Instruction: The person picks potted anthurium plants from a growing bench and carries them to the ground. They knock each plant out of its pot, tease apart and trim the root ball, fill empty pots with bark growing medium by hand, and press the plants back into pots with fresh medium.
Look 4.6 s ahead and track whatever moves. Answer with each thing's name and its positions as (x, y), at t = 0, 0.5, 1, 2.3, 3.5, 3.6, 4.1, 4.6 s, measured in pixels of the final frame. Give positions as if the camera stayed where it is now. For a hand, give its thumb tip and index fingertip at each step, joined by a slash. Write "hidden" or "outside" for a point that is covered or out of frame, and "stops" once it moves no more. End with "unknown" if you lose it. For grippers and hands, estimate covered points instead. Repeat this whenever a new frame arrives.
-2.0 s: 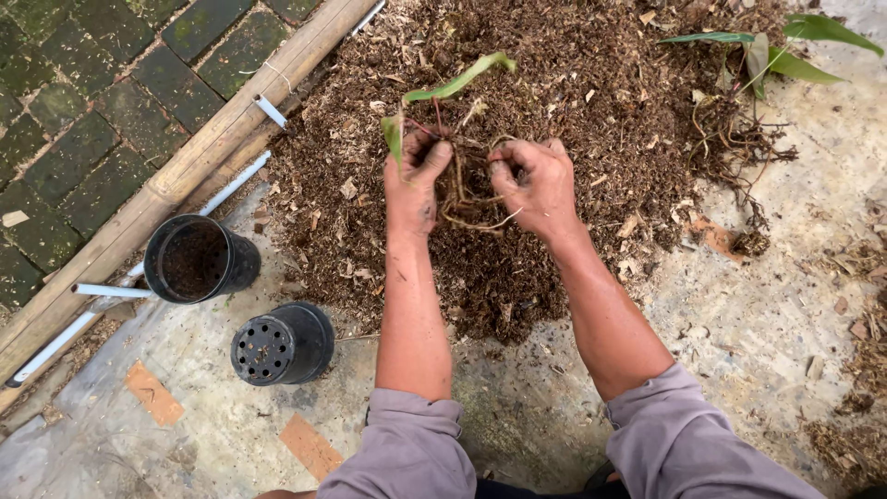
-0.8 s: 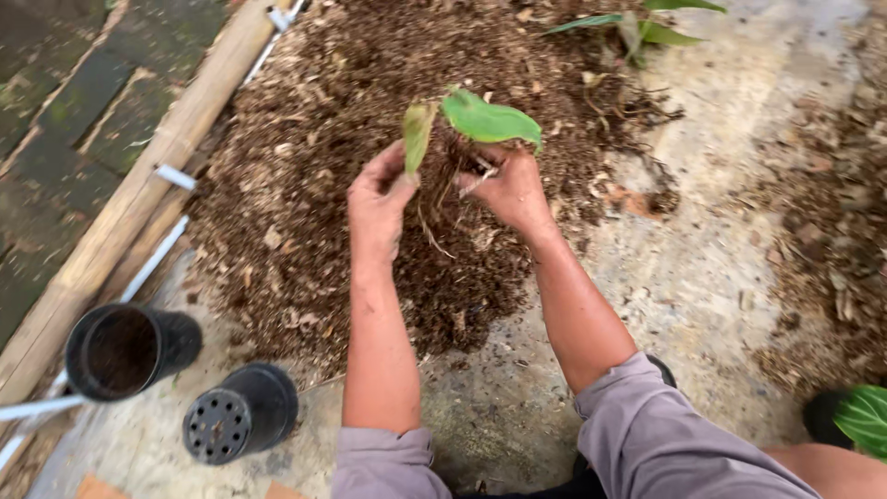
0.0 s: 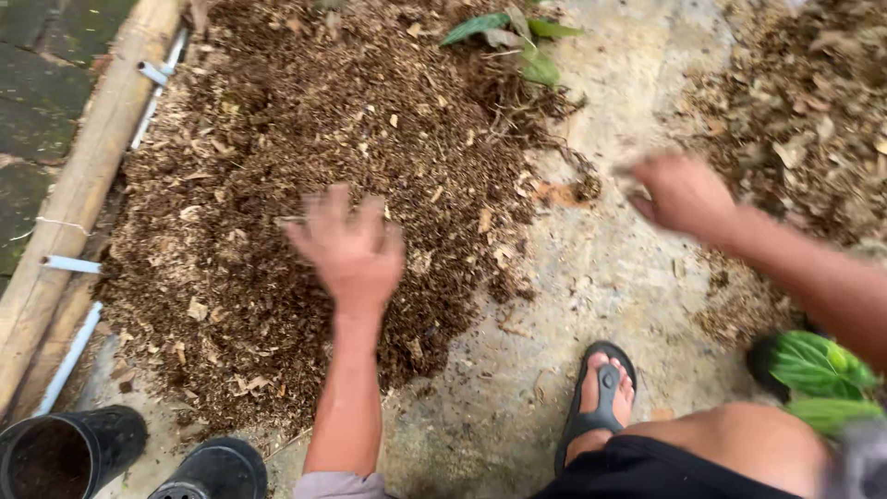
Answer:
anthurium plant with white-veined leaves: hidden hidden (825, 394) (489, 106) (396, 166) (393, 164) (379, 111) (404, 84)
black plastic pot: hidden hidden (818, 381) (446, 176) (329, 206) (316, 208) (241, 223) (197, 233)
left hand: (385, 226)/(363, 197) (286, 146)/(232, 133) (468, 237)/(467, 203) (383, 219)/(405, 177) (330, 272)/(202, 230) (318, 269)/(189, 237) (222, 281)/(146, 266) (205, 251)/(88, 264)
right hand: (633, 190)/(621, 171) (610, 305)/(616, 286) (743, 390)/(718, 377) (547, 231)/(538, 241) (357, 192)/(331, 191) (354, 189)/(330, 188) (375, 125)/(382, 118) (369, 105)/(402, 88)

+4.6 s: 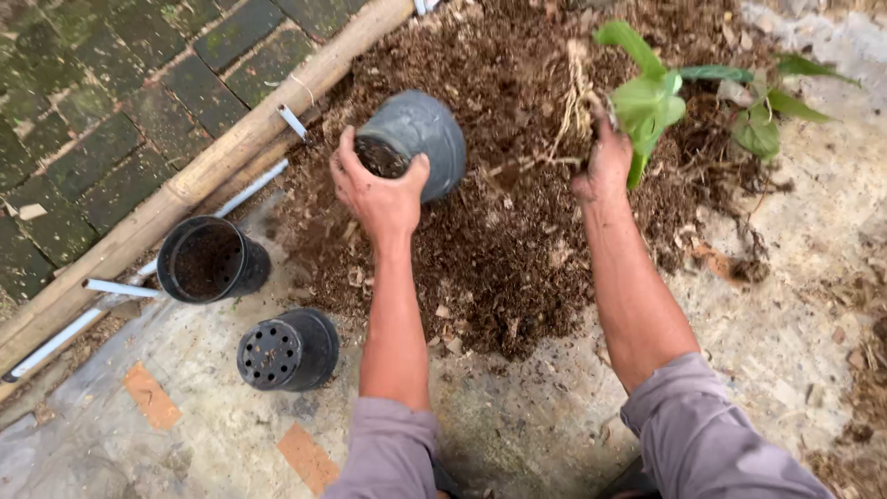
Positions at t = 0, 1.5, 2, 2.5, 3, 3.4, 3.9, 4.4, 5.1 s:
anthurium plant with white-veined leaves: (617, 104) (477, 134) (483, 138) (477, 126) (479, 133) (477, 133) (453, 153) (416, 150) (422, 140)
black plastic pot: (410, 147) (275, 308) stops
left hand: (417, 162)/(338, 131) (454, 185)/(419, 155) (438, 180)/(417, 158) (467, 185)/(465, 178) (447, 183)/(456, 173) (436, 188)/(423, 180) (457, 148)/(444, 137) (412, 148)/(412, 137) (427, 149)/(415, 137)
right hand: (597, 106)/(624, 105) (495, 172)/(501, 130) (499, 170)/(505, 148) (496, 163)/(517, 143) (500, 169)/(502, 161) (502, 162)/(504, 158) (487, 176)/(485, 167) (539, 144)/(557, 107) (541, 139)/(542, 116)

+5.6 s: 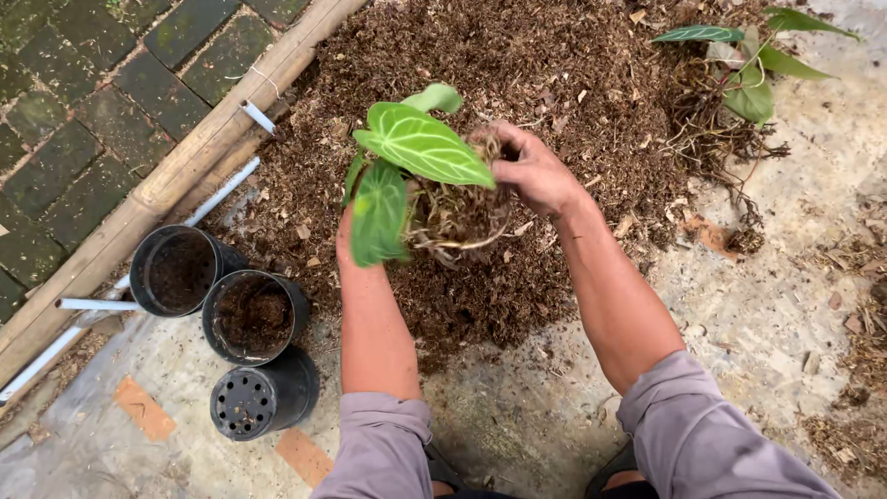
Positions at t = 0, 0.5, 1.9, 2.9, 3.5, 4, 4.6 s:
anthurium plant with white-veined leaves: (427, 177) (436, 165) (397, 135) (554, 152) (581, 108) (710, 99) (750, 103)
loose green leaf: hidden hidden (588, 187) (354, 385) stops
left hand: (396, 170)/(400, 141) (406, 168)/(417, 144) (407, 128)/(374, 113) (501, 168)/(484, 134) (452, 133)/(453, 125) (495, 152)/(495, 143) (542, 173)/(536, 161)
right hand: (480, 177)/(469, 136) (487, 154)/(487, 123) (519, 182)/(532, 169) (539, 180)/(540, 133) (562, 127)/(574, 92) (706, 118)/(716, 75) (745, 121)/(764, 108)

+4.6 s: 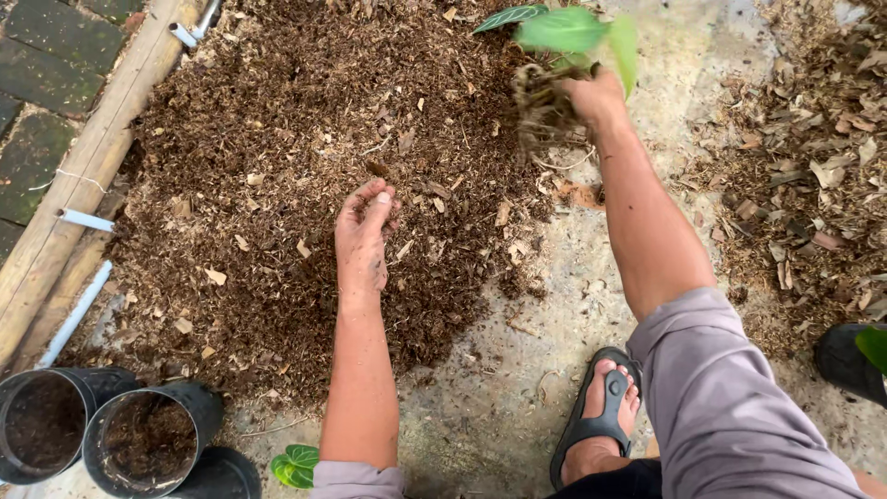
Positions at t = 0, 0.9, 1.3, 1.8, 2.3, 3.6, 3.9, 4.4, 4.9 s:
anthurium plant with white-veined leaves: (565, 69) (542, 62) stops
anthurium plant with reddish stems: hidden outside outside (595, 176) (359, 156) (324, 74) (323, 67) (330, 50) (330, 58)
large grey-black plastic pot: (848, 360) (848, 360) outside (516, 190) (295, 207) (214, 229) (225, 232) (192, 214) (172, 210)
left hand: (388, 195)/(381, 183) (517, 249)/(511, 236) (537, 275)/(536, 258) (431, 208)/(480, 177) (235, 265)/(211, 198) (131, 295)/(162, 248) (141, 292)/(158, 253) (140, 276)/(106, 230) (207, 223)/(30, 215)
right hand: (565, 87)/(577, 71) (869, 425)/(820, 403) outside (607, 195)/(571, 160) (345, 206)/(347, 188) (320, 92)/(315, 78) (319, 90)/(330, 64) (322, 64)/(324, 53) (319, 74)/(325, 60)

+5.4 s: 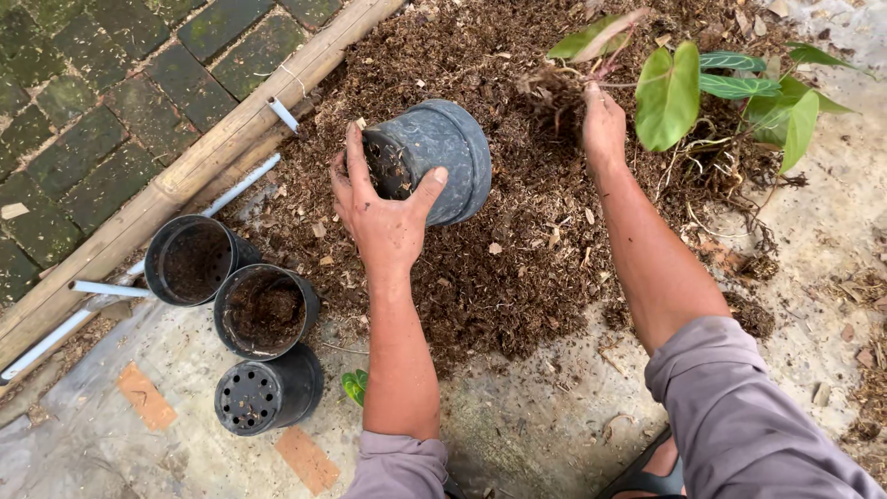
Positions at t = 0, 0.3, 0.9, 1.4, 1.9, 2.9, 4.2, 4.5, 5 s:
black plastic pot: (266, 310) (266, 310) (266, 310) (266, 310) (266, 310) (266, 310) (386, 272) (331, 294) (319, 316)
anthurium plant with reddish stems: (603, 80) (619, 94) (581, 89) stops
large grey-black plastic pot: (427, 162) (445, 166) (751, 109) (688, 145) (517, 171) (162, 232) (194, 264) stops
loose green leaf: (353, 387) (353, 387) (353, 387) (353, 387) (353, 387) (353, 387) (353, 387) (388, 447) (404, 423)
left hand: (447, 175)/(348, 126) (461, 180)/(369, 129) (322, 188)/(364, 148) (334, 196)/(365, 154) (351, 177)/(355, 153) (155, 275)/(119, 281) (335, 429)/(340, 390) (366, 463)/(381, 423) (396, 436)/(392, 424)
right hand: (590, 85)/(589, 87) (617, 99)/(625, 104) (631, 95)/(604, 94) (595, 108)/(568, 111) (531, 133)/(514, 149) (403, 274)/(402, 236) (423, 219)/(414, 241) (370, 253)/(373, 273) (358, 255)/(367, 274)

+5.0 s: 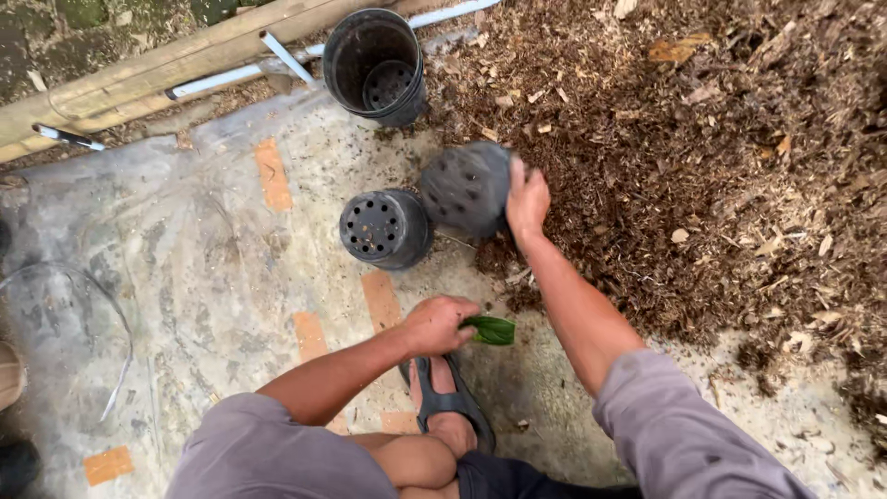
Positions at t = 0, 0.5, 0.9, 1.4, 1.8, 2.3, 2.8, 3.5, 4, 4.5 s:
black plastic pot: (467, 189) (371, 14) (284, 47) (284, 47) (284, 47) (284, 47) (284, 47) hidden hidden hidden
small black pot with drainage holes: (385, 229) (385, 229) (385, 229) (385, 229) (364, 209) (435, 162) (355, 27) (418, 53) hidden hidden
loose green leaf: (489, 330) (466, 327) (422, 281) (387, 288) (335, 248) (380, 246) (413, 238) (794, 272) hidden hidden
left hand: (472, 335)/(472, 323) (485, 331)/(493, 320) (448, 299)/(454, 289) (414, 304)/(412, 297) (373, 278)/(376, 259) (413, 273)/(422, 262) (451, 271)/(455, 255) (631, 280)/(642, 238) (712, 371)/(724, 360) outside
right hand: (522, 148)/(513, 172) (434, 46)/(440, 42) (425, 189)/(432, 192) (399, 201)/(405, 192) (392, 186)/(405, 164) (495, 127)/(485, 150) (429, 47)/(430, 51) (696, 276)/(694, 240) outside outside

